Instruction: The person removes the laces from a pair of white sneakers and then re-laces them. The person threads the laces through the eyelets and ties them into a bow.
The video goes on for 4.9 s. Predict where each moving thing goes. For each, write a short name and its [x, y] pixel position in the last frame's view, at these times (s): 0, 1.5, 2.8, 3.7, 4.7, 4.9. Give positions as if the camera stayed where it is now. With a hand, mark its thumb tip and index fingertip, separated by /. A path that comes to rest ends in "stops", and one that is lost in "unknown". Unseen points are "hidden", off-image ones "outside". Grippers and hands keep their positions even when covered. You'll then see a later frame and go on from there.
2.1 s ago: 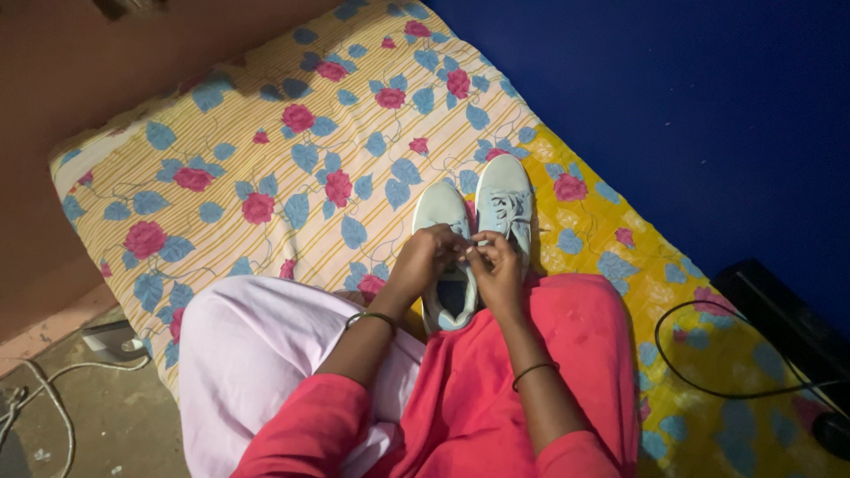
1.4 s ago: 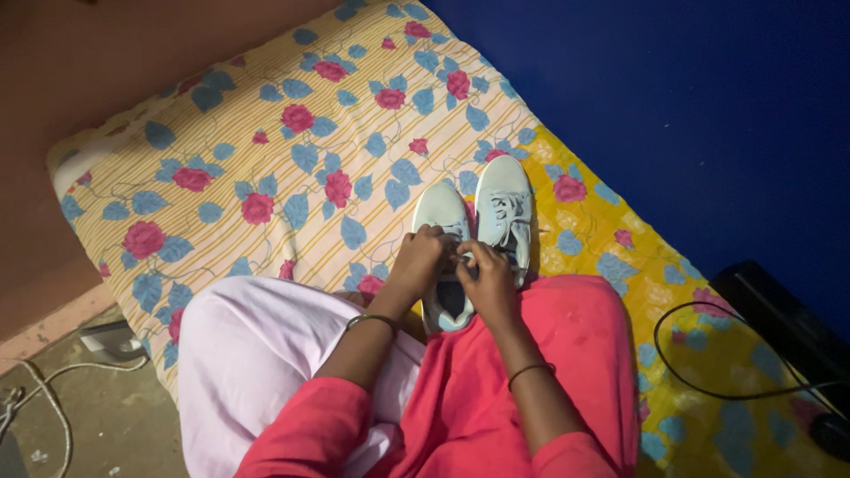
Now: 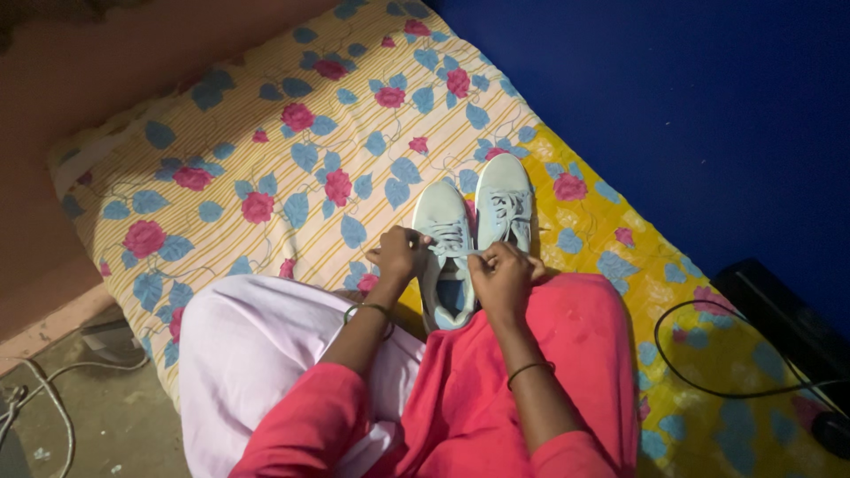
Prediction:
left hand: [427, 242]/[424, 246] [442, 221]/[446, 220] [373, 201]/[378, 198] [419, 227]/[415, 218] [431, 238]/[419, 245] [434, 242]/[422, 252]
right hand: [471, 256]/[483, 265] [475, 245]/[476, 241] [462, 259]/[471, 229] [552, 238]/[574, 231] [456, 259]/[465, 257] [456, 258]/[463, 263]

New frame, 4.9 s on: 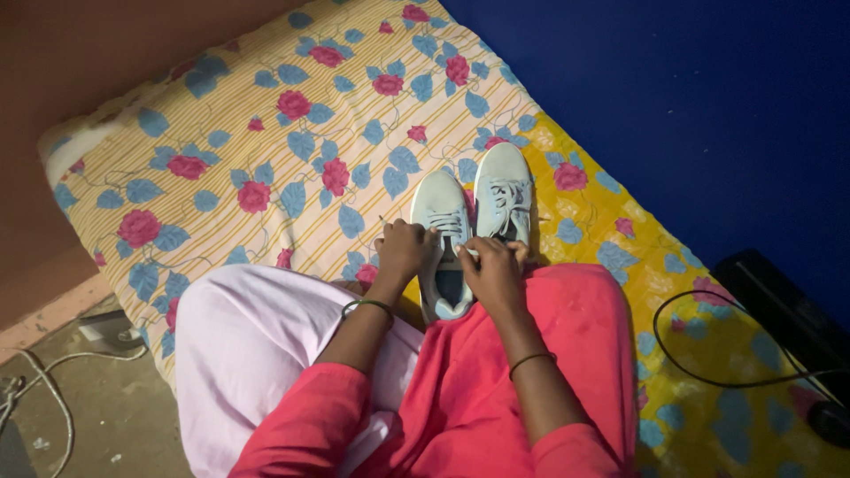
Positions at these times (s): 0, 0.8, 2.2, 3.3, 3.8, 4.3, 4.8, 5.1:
left hand: [436, 232]/[423, 242] [404, 190]/[416, 197] [452, 251]/[419, 244] [432, 250]/[424, 252] [427, 249]/[420, 247] [432, 249]/[422, 250] [431, 245]/[428, 231] [420, 245]/[414, 214]
right hand: [458, 248]/[465, 254] [499, 228]/[492, 238] [453, 265]/[460, 250] [442, 257]/[451, 229] [440, 255]/[453, 230] [439, 255]/[451, 228] [440, 256]/[447, 229] [439, 257]/[446, 219]

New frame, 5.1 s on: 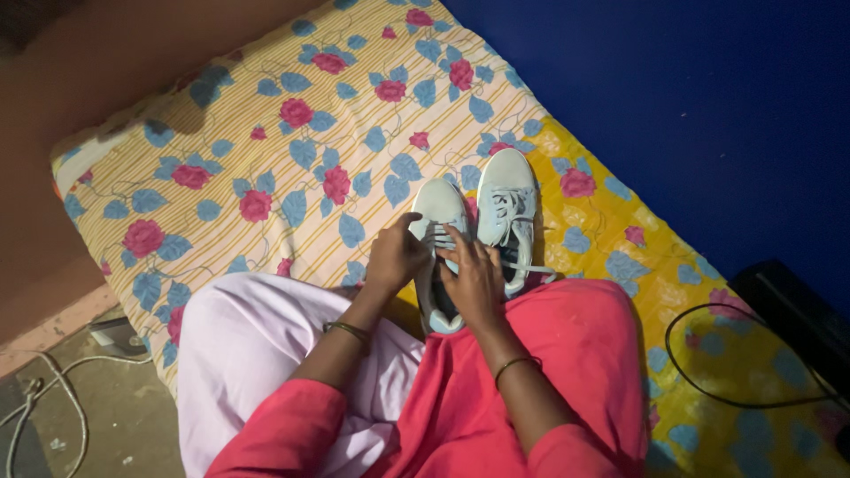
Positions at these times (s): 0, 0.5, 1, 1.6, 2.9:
left hand: [423, 251]/[418, 220] [443, 268]/[432, 232] stops
right hand: [440, 263]/[447, 226] [444, 265]/[439, 241] [445, 266]/[447, 240] [442, 264]/[452, 243] [441, 282]/[442, 269]

